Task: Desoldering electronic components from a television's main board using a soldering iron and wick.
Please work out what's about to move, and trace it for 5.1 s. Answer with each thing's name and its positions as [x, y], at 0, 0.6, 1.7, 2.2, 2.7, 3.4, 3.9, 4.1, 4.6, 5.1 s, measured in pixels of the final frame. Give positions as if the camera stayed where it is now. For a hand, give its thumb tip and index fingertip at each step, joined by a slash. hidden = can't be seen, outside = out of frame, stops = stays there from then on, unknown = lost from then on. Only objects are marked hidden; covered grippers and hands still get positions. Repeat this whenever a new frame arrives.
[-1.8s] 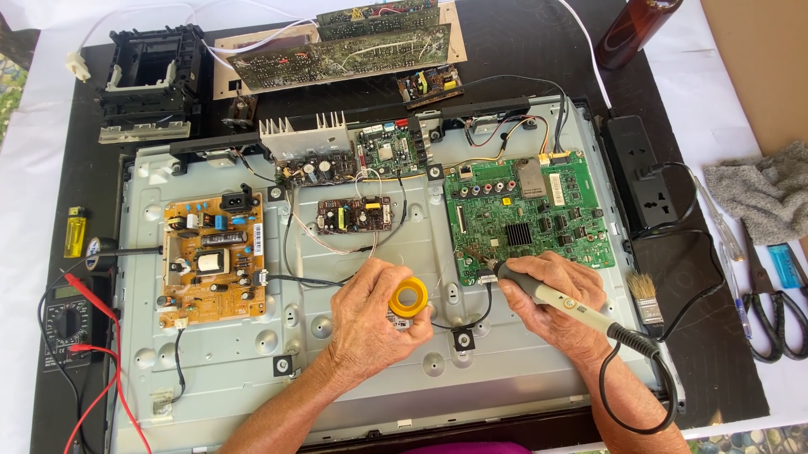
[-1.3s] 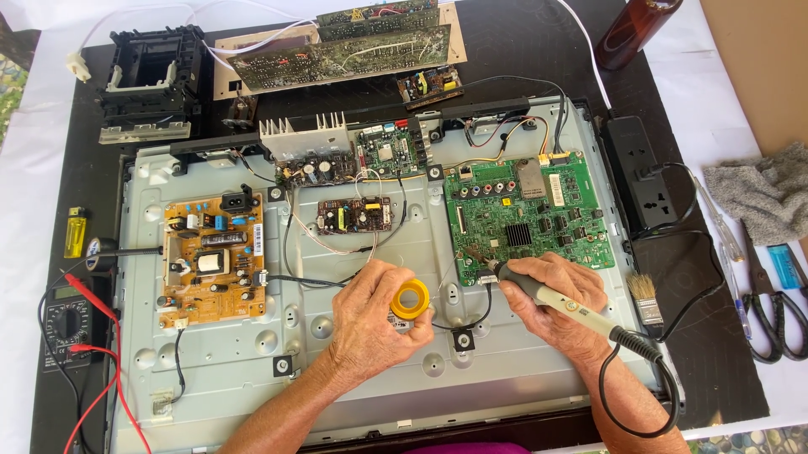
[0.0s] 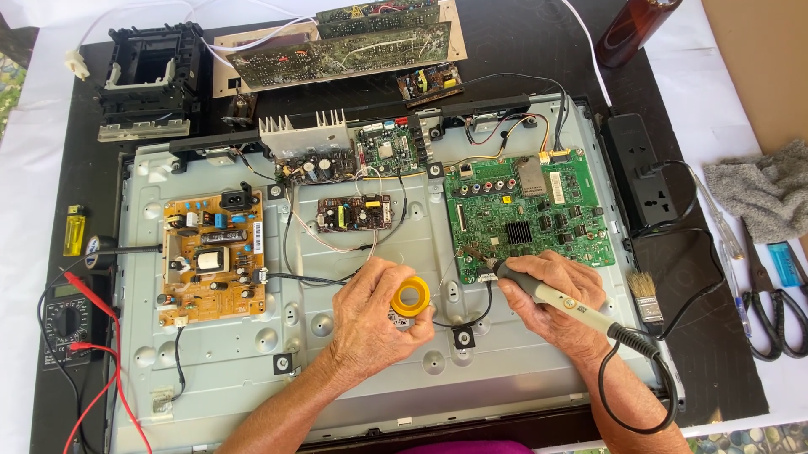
beige and gray soldering iron: [550, 295] [552, 296] [549, 297] [556, 299] [556, 297] [553, 297] [551, 295] [551, 296] [554, 298] [570, 294]
right hand: [499, 282]/[514, 262] [500, 282]/[514, 263] [499, 283]/[512, 264] [504, 284]/[520, 263] [503, 282]/[518, 263] [502, 282]/[517, 262] [501, 281]/[516, 263] [501, 280]/[515, 262] [502, 282]/[518, 263] [518, 276]/[532, 256]

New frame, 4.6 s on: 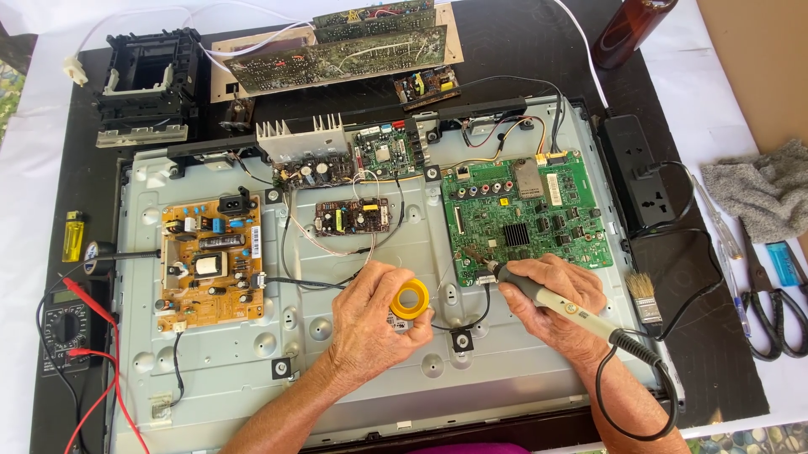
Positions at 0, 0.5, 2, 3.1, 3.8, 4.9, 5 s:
beige and gray soldering iron: [552, 300] [568, 296] [561, 293] stops
right hand: [500, 285]/[515, 266] [516, 279]/[529, 258] stops

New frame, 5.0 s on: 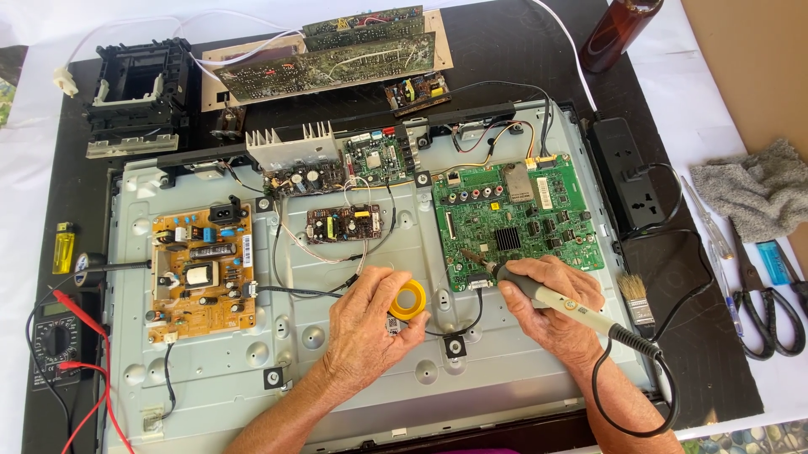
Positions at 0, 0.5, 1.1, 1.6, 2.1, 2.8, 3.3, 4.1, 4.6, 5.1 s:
beige and gray soldering iron: [549, 298] [549, 297] [551, 295] [556, 296] [625, 272] [598, 263] [590, 227] [581, 246] [573, 255] [572, 256]
yellow solder spool: [405, 301] [405, 301] [407, 299] [408, 300] [426, 304] [436, 268] [432, 261] [432, 271] stops
left hand: [419, 308]/[410, 280] [419, 308]/[408, 280] [422, 306]/[410, 280] [425, 306]/[411, 279] [441, 313]/[433, 282] [446, 277]/[443, 242] [445, 270]/[439, 240] [444, 281]/[437, 259] stops
right hand: [500, 284]/[515, 267] [501, 283]/[514, 265] [501, 281]/[515, 263] [507, 281]/[520, 262] [576, 256]/[580, 245] [543, 242]/[553, 231] [541, 212]/[548, 204] [534, 233]/[546, 224] [527, 242]/[542, 229] [528, 244]/[540, 231]

